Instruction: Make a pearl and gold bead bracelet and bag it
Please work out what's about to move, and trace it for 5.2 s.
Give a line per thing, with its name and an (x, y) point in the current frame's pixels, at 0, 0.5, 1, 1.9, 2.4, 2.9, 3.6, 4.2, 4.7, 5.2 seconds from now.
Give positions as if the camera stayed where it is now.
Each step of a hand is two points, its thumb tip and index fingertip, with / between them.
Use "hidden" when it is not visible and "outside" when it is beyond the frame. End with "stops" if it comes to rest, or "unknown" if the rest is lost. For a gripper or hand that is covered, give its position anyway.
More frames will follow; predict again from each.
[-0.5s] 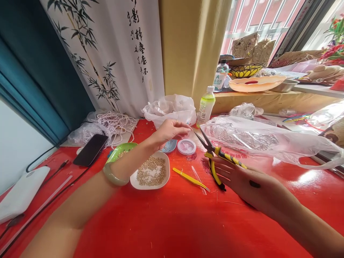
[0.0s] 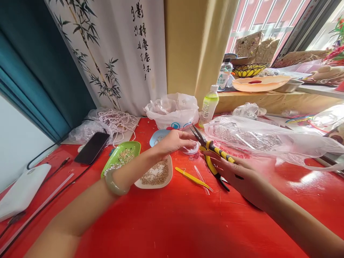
yellow and black pliers: (209, 149) (207, 150) (209, 153) (226, 153) (227, 161) stops
green tray of pearls: (122, 157) (122, 157) (122, 157) (122, 157) (122, 157) (122, 157) (122, 157) (122, 157) (122, 157) (113, 160)
left hand: (197, 145)/(200, 141) (195, 145)/(200, 140) (196, 149)/(201, 143) (185, 137)/(184, 137) (187, 117)/(186, 115) (146, 122)/(145, 122) (145, 135)/(145, 135) (164, 155)/(165, 156) (128, 149)/(132, 148) (120, 148)/(124, 144)
right hand: (219, 158)/(205, 154) (213, 161)/(206, 161) (215, 169)/(210, 166) (227, 161)/(225, 157) (192, 167)/(190, 161) (179, 170)/(179, 171) (175, 182)/(177, 190) (164, 151)/(163, 152) (184, 130)/(182, 132) (171, 151)/(173, 162)

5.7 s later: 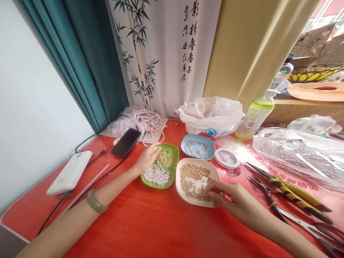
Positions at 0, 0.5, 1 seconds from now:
green tray of pearls: (161, 166) (176, 174) (175, 175)
white tray of gold beads: (197, 181) (217, 183) (220, 184)
left hand: (160, 148)/(161, 144) (172, 152)/(174, 149) (175, 166)/(176, 165)
right hand: (212, 193)/(209, 199) (223, 194)/(219, 196) (229, 179)/(226, 182)

